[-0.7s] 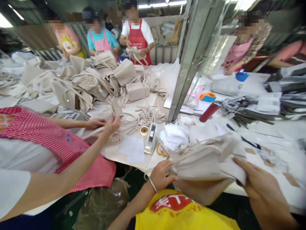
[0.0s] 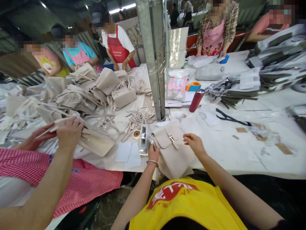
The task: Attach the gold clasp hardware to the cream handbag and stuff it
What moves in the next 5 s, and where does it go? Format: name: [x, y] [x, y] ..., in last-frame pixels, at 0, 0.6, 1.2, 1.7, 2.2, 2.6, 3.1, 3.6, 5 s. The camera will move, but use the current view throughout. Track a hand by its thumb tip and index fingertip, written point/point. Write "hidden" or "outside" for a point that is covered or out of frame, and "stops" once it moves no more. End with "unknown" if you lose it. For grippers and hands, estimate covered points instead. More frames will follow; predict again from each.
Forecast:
cream handbag with gold clasp: [173, 151] [175, 150] [178, 144] [177, 141] [175, 144] [176, 145] [172, 145] [170, 147] [175, 143]
left hand: [159, 147]/[157, 146] [158, 150]/[156, 150] [176, 146]/[175, 139] [179, 149]/[180, 142] [170, 138]/[171, 134] [160, 125]/[159, 128] [155, 125]/[155, 128] unknown
right hand: [183, 139]/[182, 138] [173, 145]/[175, 146] [181, 145]/[182, 148] [182, 145]/[182, 149] [180, 138]/[177, 138] [179, 146]/[176, 143] [175, 145]/[168, 141] [169, 142]/[168, 144] [163, 120]/[162, 116]

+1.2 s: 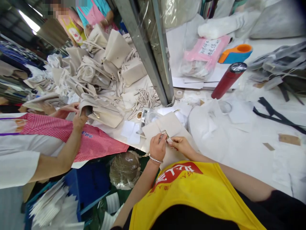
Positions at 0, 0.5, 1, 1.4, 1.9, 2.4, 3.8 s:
left hand: [165, 142]/[166, 135] [168, 146]/[172, 139] [163, 131]/[166, 126] [154, 115]/[154, 118] [150, 114]/[150, 117] unknown
right hand: [170, 143]/[171, 146] [171, 143]/[172, 146] [177, 133]/[174, 131] [174, 140]/[172, 136] [169, 138]/[164, 132] [164, 134]/[164, 135] [161, 109]/[162, 103]

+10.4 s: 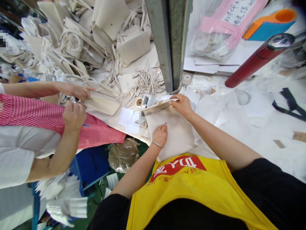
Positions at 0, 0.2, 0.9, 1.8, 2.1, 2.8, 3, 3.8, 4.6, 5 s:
cream handbag with gold clasp: [172, 131] [171, 129] [173, 129] [179, 133] [177, 134] [175, 136] [175, 137] [174, 140] stops
left hand: [165, 131]/[167, 125] [165, 130]/[166, 127] [158, 127]/[157, 124] [164, 137]/[165, 132] [162, 137]/[164, 133] [160, 139]/[162, 134] [160, 139]/[162, 135] [159, 142]/[160, 137] stops
right hand: [170, 102]/[170, 99] [169, 98]/[169, 96] [175, 90]/[179, 82] [184, 134]/[182, 133] [182, 135]/[181, 133] [183, 137]/[181, 136] [183, 138]/[180, 135] [180, 148]/[179, 151] [180, 145]/[177, 143] [187, 140]/[185, 142]

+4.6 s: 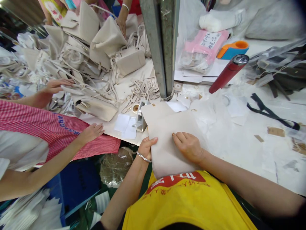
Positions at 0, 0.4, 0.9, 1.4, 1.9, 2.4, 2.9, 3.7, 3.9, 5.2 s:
right hand: [177, 141]/[174, 140] [183, 136]/[181, 137] [177, 144]/[171, 137] [174, 149]/[168, 143] [178, 147]/[171, 138] [178, 148]/[171, 140] [177, 149]/[170, 144] [177, 143]/[174, 140] [176, 144]/[174, 141] [180, 132]/[178, 132]

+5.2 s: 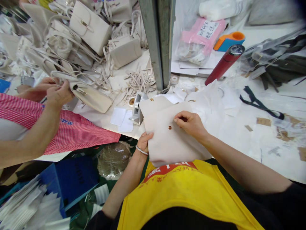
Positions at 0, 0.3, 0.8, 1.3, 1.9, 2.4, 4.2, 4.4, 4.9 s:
cream handbag with gold clasp: [171, 131] [171, 129] [164, 130] [160, 133] [159, 133] [159, 132] [160, 133] [163, 135] [167, 137]
left hand: [154, 134]/[157, 130] [152, 132]/[155, 128] [144, 129]/[147, 126] [141, 129]/[144, 126] [141, 129]/[143, 127] [142, 128]/[143, 127] [136, 120]/[134, 118] [150, 111]/[149, 107] [176, 111]/[175, 112]
right hand: [176, 121]/[175, 121] [182, 127]/[179, 127] [198, 131]/[197, 131] [187, 141]/[185, 146] [198, 152]/[196, 155] unknown

